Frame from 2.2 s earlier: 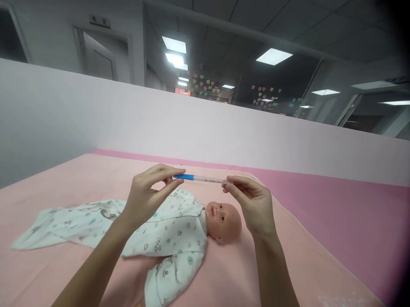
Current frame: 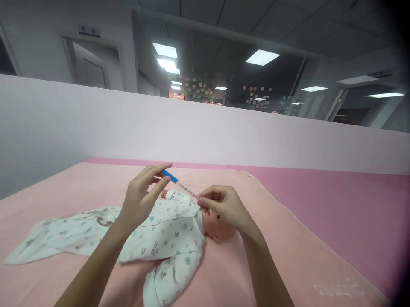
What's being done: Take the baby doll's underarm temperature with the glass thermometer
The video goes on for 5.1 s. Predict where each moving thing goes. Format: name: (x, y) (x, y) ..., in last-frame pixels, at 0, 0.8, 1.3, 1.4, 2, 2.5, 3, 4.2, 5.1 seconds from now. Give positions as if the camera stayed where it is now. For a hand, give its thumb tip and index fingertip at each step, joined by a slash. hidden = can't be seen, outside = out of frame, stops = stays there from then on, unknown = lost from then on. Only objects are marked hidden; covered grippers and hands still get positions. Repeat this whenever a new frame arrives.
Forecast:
glass thermometer with blue cap: (181, 185) (188, 181) (191, 182) (191, 182) (192, 183) (193, 183) (227, 195) (255, 252) (256, 257)
left hand: (169, 179)/(171, 166) (167, 179)/(171, 171) (167, 179)/(170, 185) (167, 180)/(170, 187) (168, 183)/(172, 186) (170, 183)/(172, 186) (180, 190)/(184, 180) (187, 208)/(187, 208) (191, 213)/(195, 218)
right hand: (201, 200)/(198, 201) (216, 189)/(212, 182) (220, 183)/(215, 183) (220, 184)/(215, 185) (221, 184)/(215, 185) (221, 184)/(216, 184) (257, 198)/(253, 194) (249, 255)/(249, 248) (198, 229)/(191, 218)

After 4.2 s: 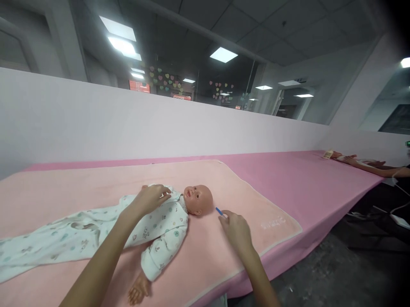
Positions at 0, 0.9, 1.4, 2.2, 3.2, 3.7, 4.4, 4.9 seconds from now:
left hand: (170, 194)/(170, 196) (174, 200)/(178, 203) (178, 199)/(180, 201) (179, 201)/(180, 202) (176, 204)/(181, 205) (176, 203)/(177, 204) (178, 203)/(180, 202) (160, 210)/(163, 204)
right hand: (222, 218)/(221, 214) (181, 211)/(174, 204) (182, 205)/(176, 205) (181, 203)/(176, 203) (181, 205)/(175, 203) (182, 203)/(177, 204) (179, 205)/(176, 202) (175, 209)/(171, 212)

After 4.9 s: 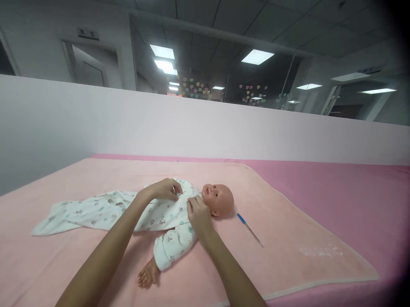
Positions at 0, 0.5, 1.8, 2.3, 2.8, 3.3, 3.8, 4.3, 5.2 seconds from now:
left hand: (177, 200)/(181, 195) (172, 196)/(176, 195) (175, 199)/(182, 198) (177, 198)/(181, 203) (178, 197)/(180, 201) (179, 196)/(180, 198) (178, 195)/(180, 199) (180, 195)/(178, 200) (161, 200)/(161, 198)
right hand: (191, 202)/(187, 204) (181, 200)/(182, 196) (183, 199)/(180, 198) (184, 199)/(180, 199) (185, 198)/(183, 199) (186, 198)/(182, 198) (186, 197)/(183, 200) (187, 198)/(185, 198) (165, 204)/(165, 203)

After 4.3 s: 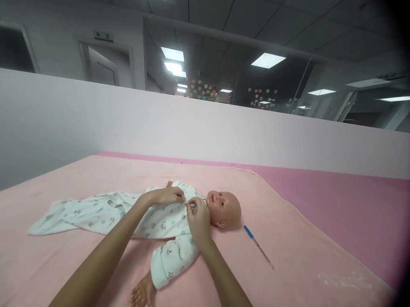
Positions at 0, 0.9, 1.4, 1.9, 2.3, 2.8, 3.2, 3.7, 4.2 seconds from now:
left hand: (184, 201)/(181, 205) (163, 205)/(163, 203) (160, 203)/(165, 203) (160, 200)/(165, 204) (160, 204)/(165, 206) (161, 204)/(166, 207) (163, 202)/(167, 205) (164, 203)/(169, 206) (162, 206)/(168, 205)
right hand: (190, 204)/(188, 204) (167, 209)/(167, 208) (169, 209)/(167, 208) (169, 210)/(164, 208) (169, 211)/(161, 209) (169, 215)/(161, 215) (168, 209)/(163, 207) (169, 207)/(167, 206) (168, 207)/(166, 205)

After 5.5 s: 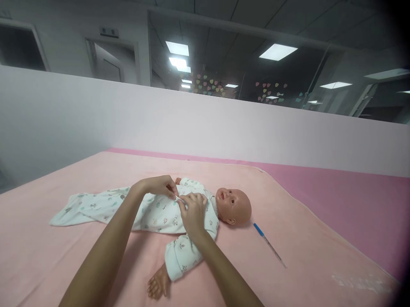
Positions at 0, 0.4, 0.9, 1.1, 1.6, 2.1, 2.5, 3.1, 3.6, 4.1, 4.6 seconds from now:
left hand: (175, 199)/(176, 200) (179, 195)/(173, 201) (174, 200)/(178, 196) (173, 199)/(178, 197) (174, 198)/(180, 196) (175, 199)/(180, 196) (174, 199)/(178, 200) (173, 199)/(176, 200) (166, 201)/(170, 195) (158, 196)/(159, 192) (156, 195)/(159, 190)
right hand: (180, 200)/(177, 199) (182, 199)/(178, 198) (181, 200)/(179, 198) (180, 200)/(178, 199) (175, 201)/(178, 203) (178, 203)/(179, 204) (177, 201)/(177, 201) (183, 201)/(178, 200) (191, 199)/(189, 199) (192, 198)/(188, 201) (194, 209)/(191, 194)

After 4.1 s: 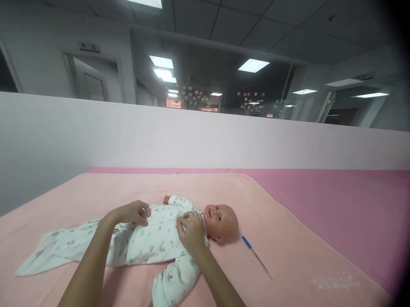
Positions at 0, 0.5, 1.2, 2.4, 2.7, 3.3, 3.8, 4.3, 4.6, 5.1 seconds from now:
glass thermometer with blue cap: (257, 257) (257, 257) (257, 257) (180, 182) (186, 182) (185, 181) (187, 181) (185, 182) (221, 172) (246, 181)
left hand: (146, 224)/(148, 218) (144, 222)/(147, 216) (193, 216)/(193, 220) (167, 185)/(167, 181) (172, 186)/(173, 182) (172, 185)/(172, 180) (172, 185)/(172, 180) (172, 186)/(173, 183) (173, 188)/(170, 171) (155, 181)/(158, 176)
right hand: (182, 221)/(178, 225) (183, 235)/(180, 219) (259, 260)/(259, 259) (204, 184)/(204, 179) (210, 182)/(210, 177) (211, 184)/(209, 180) (212, 182)/(210, 179) (208, 184)/(205, 180) (238, 176)/(237, 176) (232, 178)/(229, 179)

